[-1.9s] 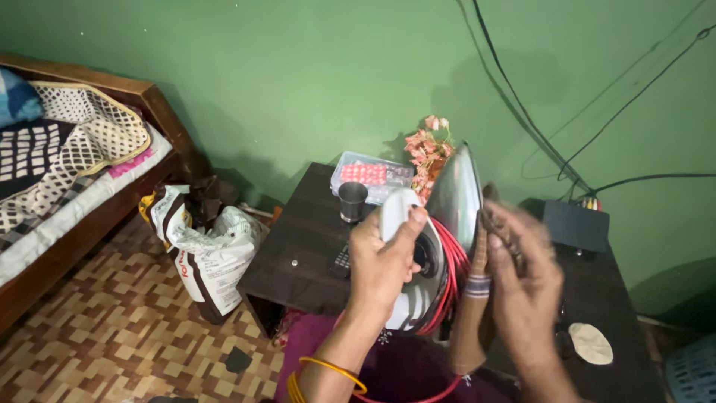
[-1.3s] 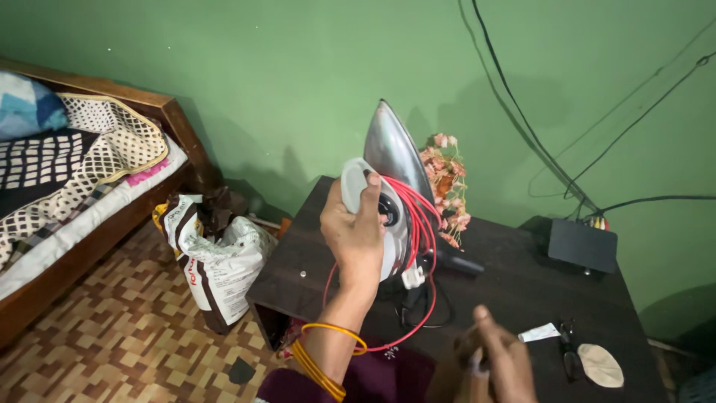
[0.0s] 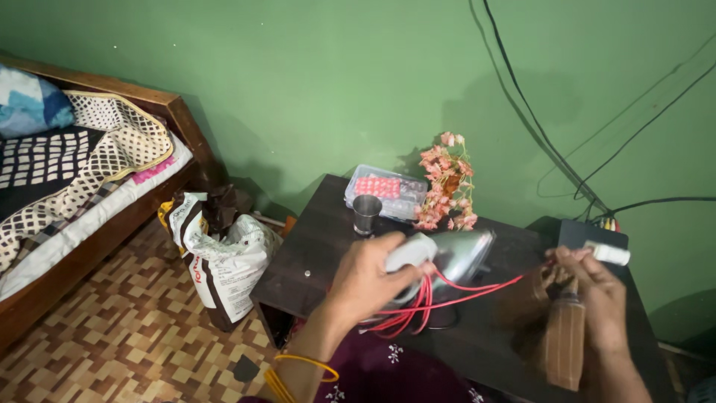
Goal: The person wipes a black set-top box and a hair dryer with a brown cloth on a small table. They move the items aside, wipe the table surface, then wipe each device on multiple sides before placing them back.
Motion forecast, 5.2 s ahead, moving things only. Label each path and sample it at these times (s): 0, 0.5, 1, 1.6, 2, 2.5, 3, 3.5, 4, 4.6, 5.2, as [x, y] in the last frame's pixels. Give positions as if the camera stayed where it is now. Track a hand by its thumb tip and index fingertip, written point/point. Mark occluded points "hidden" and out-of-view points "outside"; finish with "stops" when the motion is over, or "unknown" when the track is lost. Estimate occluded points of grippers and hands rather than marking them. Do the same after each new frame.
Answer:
clothes iron with red cord: [431, 269] [477, 359] [503, 311] [483, 276] [494, 288] [466, 267] [347, 257] [325, 259] [332, 257] [340, 248] [322, 241]
brown checked cloth: [556, 325] [537, 318] [533, 391] [588, 300] [527, 357] [485, 340] [388, 333] [345, 319] [355, 298] [358, 301] [465, 317]
left hand: [428, 269]/[403, 263] [478, 380]/[464, 338] [496, 298]/[486, 264] [481, 250]/[471, 225] [494, 256]/[479, 243] [477, 251]/[452, 242] [341, 231]/[328, 226] [330, 233]/[321, 230] [338, 231]/[330, 225] [343, 224]/[342, 212] [451, 268]/[454, 266]
right hand: [567, 255]/[559, 258] [521, 244]/[511, 243] [484, 275]/[470, 273] [697, 266]/[649, 222] [508, 281]/[487, 272] [482, 308]/[486, 298] [382, 298]/[383, 294] [342, 293]/[349, 294] [356, 290]/[360, 286] [369, 296]/[369, 290] [484, 298]/[479, 297]

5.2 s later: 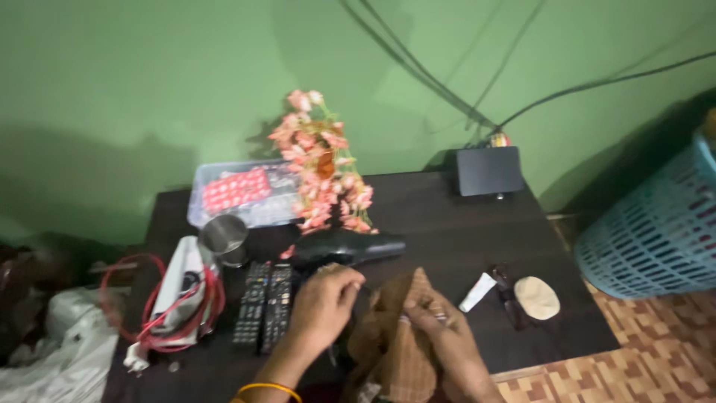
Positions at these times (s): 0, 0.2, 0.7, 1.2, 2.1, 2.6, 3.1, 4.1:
brown checked cloth: [397, 341] [459, 331] [432, 309] [434, 235] [439, 218] [454, 214] [450, 217] [575, 270]
left hand: [356, 282]/[359, 278] [424, 293]/[425, 288] [401, 262]/[415, 233] [402, 271]/[390, 252] [398, 258]/[388, 250] [398, 257]/[391, 257] [396, 255]/[394, 255] [458, 270]/[448, 241]
right hand: [411, 304]/[404, 300] [477, 294]/[472, 288] [439, 319]/[430, 300] [432, 266]/[419, 240] [435, 218]/[446, 200] [441, 215]/[446, 205] [457, 229]/[439, 213] [591, 286]/[577, 277]

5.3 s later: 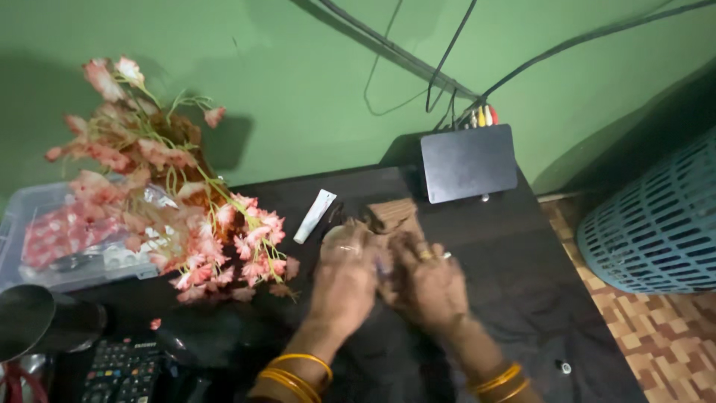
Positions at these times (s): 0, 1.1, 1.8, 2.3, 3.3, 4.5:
brown checked cloth: [395, 233] [453, 339] [524, 268] [559, 276] [520, 359] [508, 351]
round beige pad: [339, 238] [318, 243] stops
left hand: [368, 270]/[372, 231] [412, 324]/[404, 284] [404, 370]/[401, 285] [405, 362]/[401, 283] [402, 386]/[397, 307] [398, 370]/[387, 339]
right hand: [402, 282]/[396, 235] outside/[465, 366] [505, 295]/[535, 257] [533, 309]/[539, 276] outside/[512, 346] [483, 325]/[481, 298]

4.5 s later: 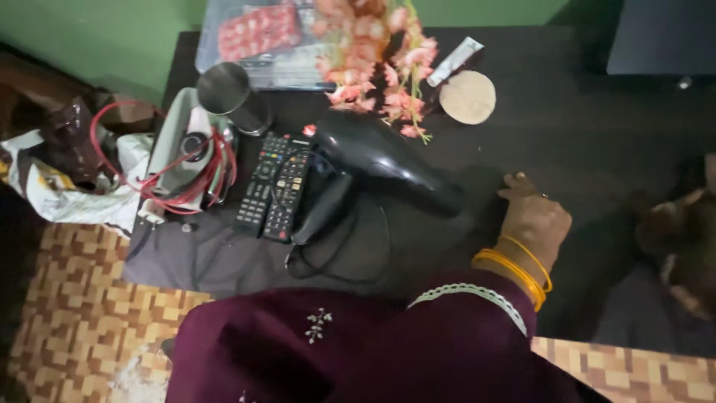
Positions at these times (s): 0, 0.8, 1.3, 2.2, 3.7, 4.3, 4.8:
brown checked cloth: [680, 241] [696, 220] outside outside outside outside [665, 85]
left hand: [540, 228]/[533, 200] [551, 159]/[556, 138] [593, 125]/[588, 77] [617, 116]/[608, 58] [619, 114]/[609, 58] [614, 116]/[605, 59] [600, 117]/[602, 59]
right hand: [656, 209]/[665, 182] [664, 245]/[687, 197] outside [696, 38]/outside [649, 32]/outside [689, 60]/outside [657, 130]/[659, 98]

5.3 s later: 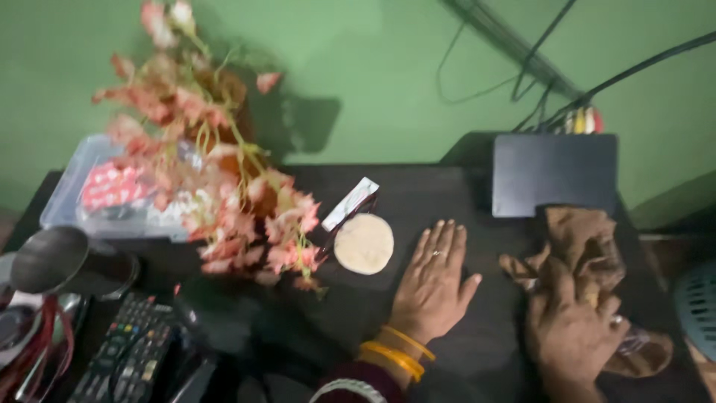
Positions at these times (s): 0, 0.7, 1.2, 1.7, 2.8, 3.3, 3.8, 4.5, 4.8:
brown checked cloth: [582, 269] [562, 254] [576, 365] outside hidden hidden hidden hidden hidden
black set-top box: [555, 175] [559, 167] [516, 333] hidden hidden hidden hidden hidden hidden
left hand: [474, 277]/[454, 227] [503, 194]/[478, 191] [441, 325]/[423, 307] outside unknown
right hand: [536, 297]/[558, 263] [524, 296]/[547, 260] [538, 335]/[550, 315] outside unknown

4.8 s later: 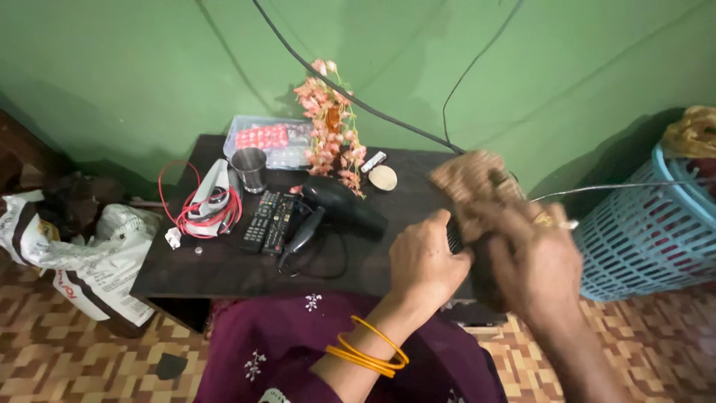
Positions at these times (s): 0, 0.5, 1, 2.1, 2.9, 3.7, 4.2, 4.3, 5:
brown checked cloth: [475, 190] [475, 189] [493, 173] [510, 291] [577, 188] [496, 181] [501, 175] [502, 172] [541, 164]
black set-top box: [459, 235] [462, 224] [467, 220] [475, 216] [533, 196] [511, 222] [506, 224] [495, 227] [467, 209]
left hand: [465, 250]/[448, 236] [460, 229]/[426, 169] [470, 235]/[439, 190] [421, 196]/[408, 186] [582, 202]/[511, 178] [481, 191]/[486, 188] [479, 191]/[482, 184] [472, 190]/[477, 185] [476, 210]/[470, 196]
right hand: [498, 237]/[477, 204] [488, 253]/[464, 219] [511, 219]/[501, 181] [541, 236]/[534, 220] [522, 227]/[581, 190] [493, 238]/[505, 192] [495, 234]/[501, 187] [504, 231]/[503, 183] [550, 215]/[563, 164]

